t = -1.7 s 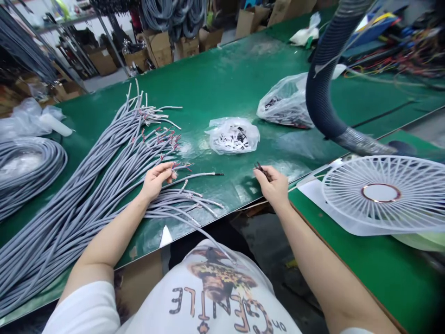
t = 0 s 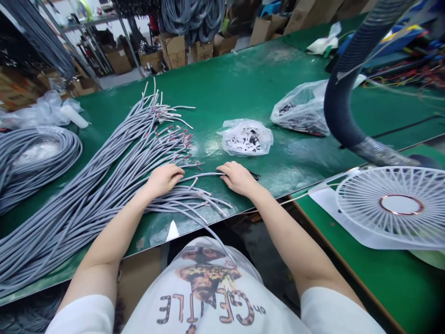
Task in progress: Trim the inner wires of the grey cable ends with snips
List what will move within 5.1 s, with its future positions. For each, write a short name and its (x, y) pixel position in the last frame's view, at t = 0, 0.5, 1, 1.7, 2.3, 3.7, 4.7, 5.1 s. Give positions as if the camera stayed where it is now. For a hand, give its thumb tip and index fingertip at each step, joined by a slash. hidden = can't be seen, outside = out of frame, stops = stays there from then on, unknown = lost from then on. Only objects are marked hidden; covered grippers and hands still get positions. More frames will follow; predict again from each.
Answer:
black thread snips: (253, 175) (242, 168) (246, 170) stops
thin black pick tool: (231, 166) (232, 158) (222, 168) stops
grey cable with braided end: (191, 176) (197, 161) (205, 165) (208, 166) (208, 165) (210, 167) stops
left hand: (182, 176)/(185, 176) (197, 168)/(204, 161) (211, 167)/(217, 163) (214, 166)/(220, 165) (214, 166)/(218, 164) (215, 168)/(218, 166) (215, 167)/(217, 167) (214, 168)/(217, 170)
right hand: (223, 175)/(217, 171) (245, 174)/(241, 176) (229, 181)/(221, 175) (227, 176)/(219, 172) (230, 176)/(222, 173) (231, 177)/(223, 174) (229, 175)/(222, 177) (228, 174)/(222, 176)

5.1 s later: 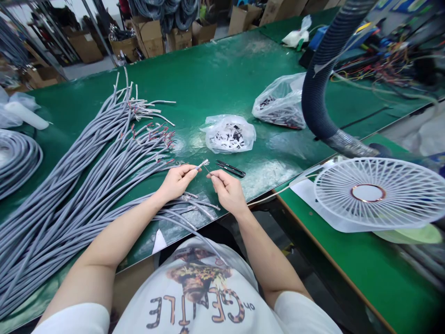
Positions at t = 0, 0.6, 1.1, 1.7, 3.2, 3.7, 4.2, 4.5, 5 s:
left hand: (198, 170)/(201, 172) (196, 170)/(201, 171) (198, 175)/(202, 172) (195, 165)/(196, 172) (196, 165)/(198, 173) (199, 171)/(197, 181) (195, 171)/(196, 175) stops
right hand: (213, 176)/(206, 178) (212, 177)/(207, 180) (211, 176)/(205, 179) (210, 176)/(201, 173) (207, 176)/(199, 174) (204, 178)/(197, 184) (218, 178)/(210, 178) (216, 178)/(209, 178) (212, 177)/(205, 180)

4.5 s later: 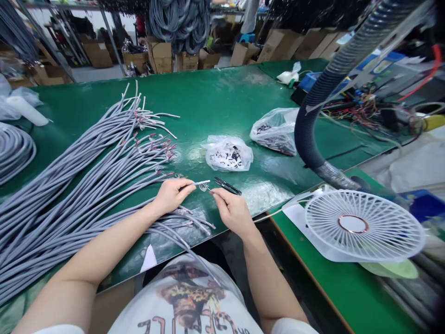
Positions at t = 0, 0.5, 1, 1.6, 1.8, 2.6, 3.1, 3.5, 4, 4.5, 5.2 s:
thin black pick tool: (208, 189) (205, 190) (205, 191) (197, 182) (197, 182) (209, 188) (210, 194) (210, 194) stops
grey cable with braided end: (194, 184) (195, 188) (193, 183) (188, 179) (189, 179) (192, 183) (195, 188) (196, 190) stops
left hand: (194, 187)/(195, 190) (196, 191)/(197, 188) (192, 185)/(191, 184) (189, 176)/(187, 188) (189, 176)/(187, 188) (193, 183)/(193, 188) (195, 190)/(197, 188) (196, 191)/(197, 189) stops
right hand: (215, 195)/(208, 194) (211, 194)/(203, 196) (215, 199)/(205, 197) (205, 191)/(197, 188) (205, 191)/(197, 188) (221, 198)/(212, 193) (219, 201)/(211, 197) (217, 200)/(210, 198) (217, 200)/(210, 198) (216, 199)/(209, 200) (213, 200)/(207, 202)

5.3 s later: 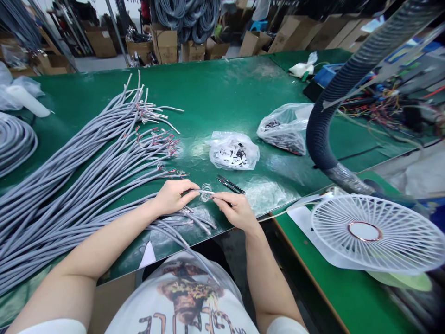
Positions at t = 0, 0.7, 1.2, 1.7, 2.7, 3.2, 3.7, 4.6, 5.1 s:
thin black pick tool: (210, 196) (211, 197) (211, 197) (211, 197) (209, 199) (209, 199) (207, 199) (201, 190) (203, 192)
left hand: (198, 193)/(200, 192) (199, 193)/(200, 192) (198, 192)/(200, 192) (198, 193)/(200, 192) (197, 192)/(202, 193) (195, 193)/(203, 194) (195, 194)/(207, 192) (195, 189)/(206, 179) (195, 188)/(206, 178)
right hand: (215, 199)/(208, 201) (217, 200)/(210, 202) (217, 200)/(209, 201) (217, 200)/(210, 200) (214, 201)/(209, 205) (214, 201)/(209, 203) (212, 203)/(206, 205) (205, 197)/(199, 191) (205, 193)/(204, 192)

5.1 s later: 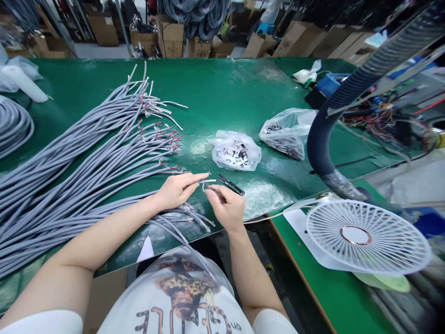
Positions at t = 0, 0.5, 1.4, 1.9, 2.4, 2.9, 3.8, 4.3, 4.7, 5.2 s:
thin black pick tool: (206, 189) (214, 187) (236, 181) (218, 191) (230, 182) (215, 188) (215, 181) (220, 174) (202, 177) (220, 192)
grey cable with braided end: (200, 183) (198, 183) (197, 195) (196, 197) (194, 195) (190, 184) (189, 173) (189, 170) (183, 162) (198, 171)
left hand: (198, 185)/(209, 176) (195, 183)/(200, 161) (196, 195)/(207, 172) (196, 197)/(207, 176) (194, 197)/(205, 174) (190, 185)/(198, 166) (190, 174)/(199, 167) (188, 173)/(195, 170) (186, 166)/(190, 162) (206, 173)/(200, 173)
right hand: (208, 190)/(206, 189) (207, 186)/(207, 190) (215, 183)/(209, 180) (200, 200)/(206, 205) (208, 186)/(201, 187) (192, 181)/(198, 189) (194, 173)/(193, 181) (198, 172)/(194, 177) (201, 183)/(197, 183) (230, 182)/(227, 176)

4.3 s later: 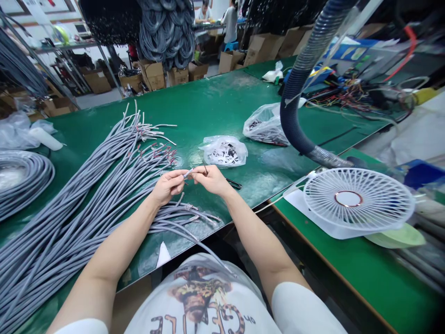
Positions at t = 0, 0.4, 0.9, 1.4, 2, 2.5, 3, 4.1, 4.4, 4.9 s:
black thread snips: (233, 184) (233, 184) (229, 179) (236, 173) (212, 190) (211, 190) (228, 181) (214, 190) (212, 189) (229, 184)
thin black pick tool: (206, 170) (197, 178) (214, 187) (214, 187) (214, 187) (214, 187) (214, 187) hidden hidden hidden
grey cable with braided end: (186, 175) (179, 169) (193, 174) (197, 183) (198, 183) (197, 182) (201, 188) stops
left hand: (184, 177)/(190, 174) (182, 172)/(184, 169) (199, 174)/(196, 176) (204, 181)/(204, 186) (202, 185)/(203, 186) (202, 183)/(202, 187) (205, 189)/(205, 192) (204, 185)/(203, 189) (204, 184)/(202, 190) (204, 186)/(201, 193)
right hand: (193, 175)/(191, 181) (201, 186)/(198, 187) (226, 180)/(223, 176) (234, 177)/(233, 176) (212, 193)/(208, 196) (210, 192)/(207, 195) (222, 183)/(219, 181) (209, 191)/(205, 199) (207, 191)/(202, 199) (217, 186)/(215, 184)

